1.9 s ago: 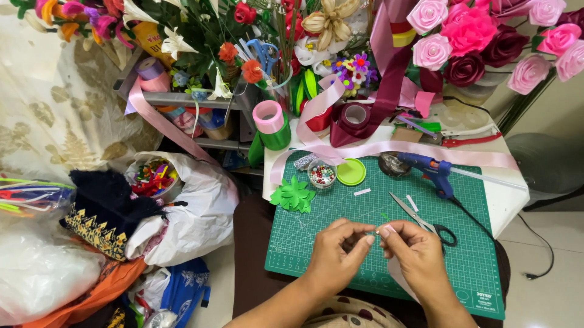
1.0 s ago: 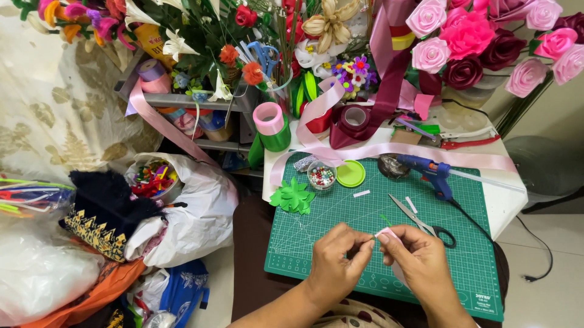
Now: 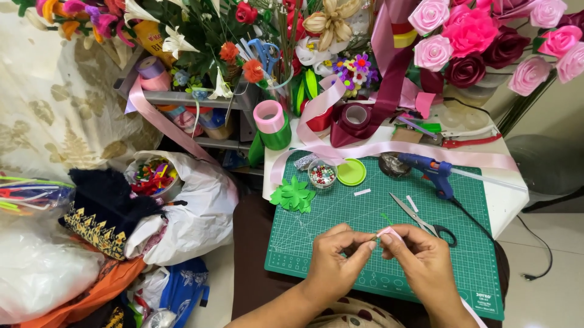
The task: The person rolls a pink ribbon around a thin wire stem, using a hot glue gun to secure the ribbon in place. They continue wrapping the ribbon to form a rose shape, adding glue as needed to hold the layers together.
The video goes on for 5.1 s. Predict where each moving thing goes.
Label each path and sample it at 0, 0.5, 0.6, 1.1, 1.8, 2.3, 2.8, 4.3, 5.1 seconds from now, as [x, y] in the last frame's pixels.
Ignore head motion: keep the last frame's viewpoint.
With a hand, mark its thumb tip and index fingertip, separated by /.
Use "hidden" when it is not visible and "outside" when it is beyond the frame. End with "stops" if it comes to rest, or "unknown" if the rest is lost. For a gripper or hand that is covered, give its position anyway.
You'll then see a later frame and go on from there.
pink satin ribbon strip: [390, 233] [391, 235] [391, 235] [391, 233] [400, 241] [403, 244] [396, 252] [402, 247] [401, 243]
blue hot glue gun: [432, 169] [432, 169] [432, 169] [432, 169] [430, 166] [467, 235] [425, 250] [465, 222] [426, 170]
left hand: [374, 243]/[376, 237] [375, 243]/[373, 236] [374, 242]/[373, 235] [373, 242]/[378, 229] [342, 200]/[347, 193] [347, 211]/[351, 205] [352, 220]/[358, 212] [345, 217]/[351, 210] [341, 207]/[346, 199]
right hand: [385, 236]/[380, 236] [384, 237]/[381, 237] [384, 235]/[381, 237] [384, 233]/[381, 237] [422, 179]/[433, 185] [446, 248]/[460, 235] [413, 264]/[429, 252] [445, 231]/[450, 223] [423, 186]/[433, 181]

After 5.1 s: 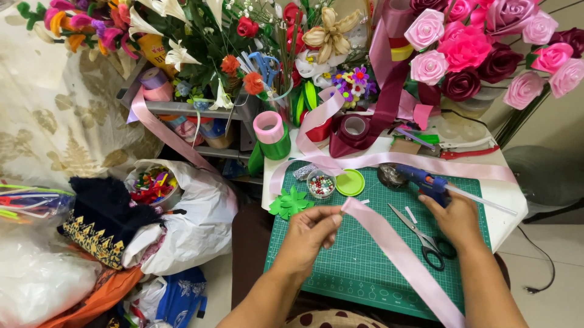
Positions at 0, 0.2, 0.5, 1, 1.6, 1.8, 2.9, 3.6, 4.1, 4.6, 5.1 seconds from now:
pink satin ribbon strip: [400, 255] [400, 242] [386, 238] [423, 201] [425, 221] [426, 223] [430, 221] [430, 227] stops
thin wire stem: hidden hidden hidden hidden [375, 226] [377, 230] [370, 249] [366, 253] [369, 258] stops
left hand: [340, 219]/[345, 210] [333, 191]/[337, 184] [310, 177]/[311, 170] [334, 155]/[333, 147] [358, 174]/[355, 166] [359, 184]/[355, 173] [348, 210]/[348, 209] [338, 217]/[340, 222] [350, 225]/[349, 227] [345, 226]/[341, 220] [339, 231]/[340, 227]
right hand: [422, 197]/[432, 192] [439, 226]/[434, 217] [445, 327]/[434, 299] [419, 270]/[420, 251] [384, 256]/[385, 250] [389, 264]/[389, 258] [394, 282]/[391, 275] [394, 289]/[389, 280] [388, 289]/[386, 282] [390, 288]/[390, 284] [392, 291]/[393, 283]

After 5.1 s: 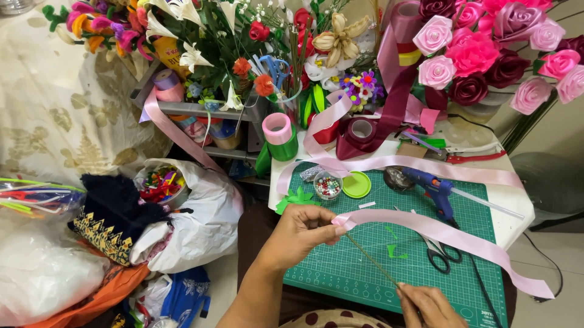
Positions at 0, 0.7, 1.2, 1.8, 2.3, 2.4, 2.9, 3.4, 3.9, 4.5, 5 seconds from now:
pink satin ribbon strip: [436, 231] [438, 235] [438, 243] [441, 245] [477, 269] [481, 268] [402, 241] [407, 245] [418, 251] [430, 256] [434, 266]
thin wire stem: [372, 261] [369, 264] [370, 266] [359, 265] [336, 288] [344, 284] hidden hidden hidden hidden hidden
left hand: [345, 230]/[346, 226] [349, 230]/[350, 227] [358, 231]/[359, 235] [353, 218]/[362, 222] [376, 237]/[384, 234] [378, 241]/[387, 236] [388, 239]/[387, 229] [393, 252]/[386, 224] [400, 257]/[384, 208] [408, 258]/[385, 205] [410, 266]/[386, 208]
right hand: [396, 292]/[398, 284] [387, 297]/[386, 287] [384, 299]/[382, 287] [374, 280]/[378, 273] [394, 228]/[396, 221] [396, 228]/[399, 221] [400, 237]/[396, 230] [401, 243]/[402, 236] [404, 250]/[410, 235] [413, 252]/[427, 235] [406, 261]/[426, 235]

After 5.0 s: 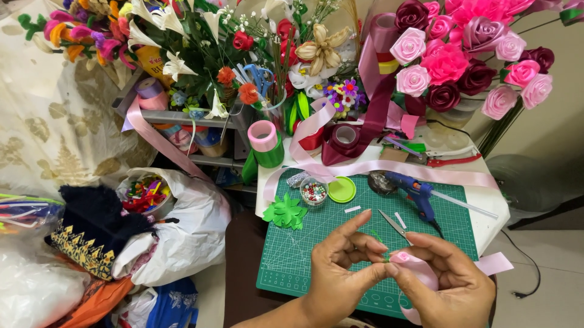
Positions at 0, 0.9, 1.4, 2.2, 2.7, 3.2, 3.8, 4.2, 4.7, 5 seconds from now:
pink satin ribbon strip: [415, 267] [408, 258] [375, 266] [364, 259] [365, 261] [372, 270] stops
blue hot glue gun: [413, 190] [413, 190] [413, 190] [413, 190] [442, 206] [412, 262] [408, 259] [408, 261] [409, 261] [442, 223]
left hand: [393, 268]/[369, 213] [381, 262]/[385, 246] [341, 246]/[348, 232] [318, 224]/[321, 214] [326, 223]/[330, 213] [344, 232]/[347, 222] [345, 235]/[349, 224] [346, 235]/[350, 225] [345, 235]/[349, 225] [334, 230]/[338, 219]
right hand: [389, 264]/[408, 237] [394, 253]/[406, 238] [388, 279]/[375, 261] [427, 229]/[438, 209] [440, 222]/[437, 213] [409, 278]/[402, 278] [405, 274]/[401, 282] [406, 276]/[403, 288] [407, 279]/[408, 280] [433, 238]/[431, 236]

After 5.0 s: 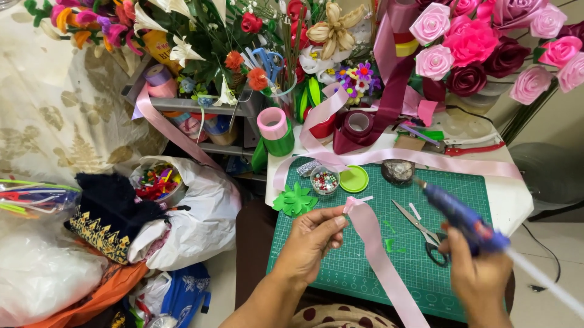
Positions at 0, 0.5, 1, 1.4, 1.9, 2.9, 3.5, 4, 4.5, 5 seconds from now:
pink satin ribbon strip: [381, 262] [368, 255] [372, 253] [355, 251] [347, 249] [354, 258] [369, 265] stops
blue hot glue gun: [464, 219] [429, 176] [435, 184] stops
long loose pink ribbon: [409, 156] [409, 156] [409, 156] [396, 151] [401, 80] [396, 124] stops
left hand: [345, 222]/[349, 211] [343, 221]/[347, 210] [337, 217]/[340, 206] [319, 214]/[322, 204] [295, 218]/[298, 207] [336, 227]/[339, 217] [357, 219]/[357, 205] [366, 225]/[362, 210] [365, 234]/[368, 217] [361, 235]/[364, 216]
right hand: [450, 231]/[447, 230] [423, 187]/[428, 194] [433, 217]/[455, 224] [383, 171]/[381, 169] [404, 111]/[407, 89] [347, 233]/[345, 214] [363, 225]/[361, 220] [367, 228]/[367, 226] [372, 224]/[371, 226] [369, 227]/[369, 225]

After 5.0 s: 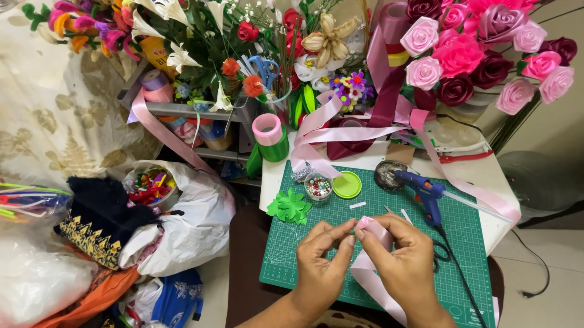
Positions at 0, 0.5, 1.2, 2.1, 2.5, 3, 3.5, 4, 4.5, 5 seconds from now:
pink satin ribbon strip: [363, 269] [370, 232] [368, 217] [363, 258] [369, 264] [374, 276] [380, 278] [342, 271] [345, 261] [351, 261]
blue hot glue gun: [423, 190] [423, 190] [423, 190] [423, 190] [423, 190] [423, 190] [423, 190] [423, 190] [420, 187] [427, 250]
left hand: [352, 238]/[355, 220] [347, 232]/[353, 223] [357, 231]/[362, 220] [353, 224]/[354, 211] [359, 227]/[359, 212] [366, 236]/[367, 225] [363, 244]/[365, 232] [330, 228]/[333, 218] [332, 212]/[335, 205] [341, 210]/[344, 203]
right hand: [360, 231]/[360, 229] [360, 232]/[374, 210] [364, 207]/[364, 200] [360, 220]/[355, 208] [364, 226]/[368, 200] [369, 231]/[373, 201] [373, 251]/[387, 207] [430, 240]/[441, 229] [414, 200]/[420, 198] [418, 264]/[414, 252]

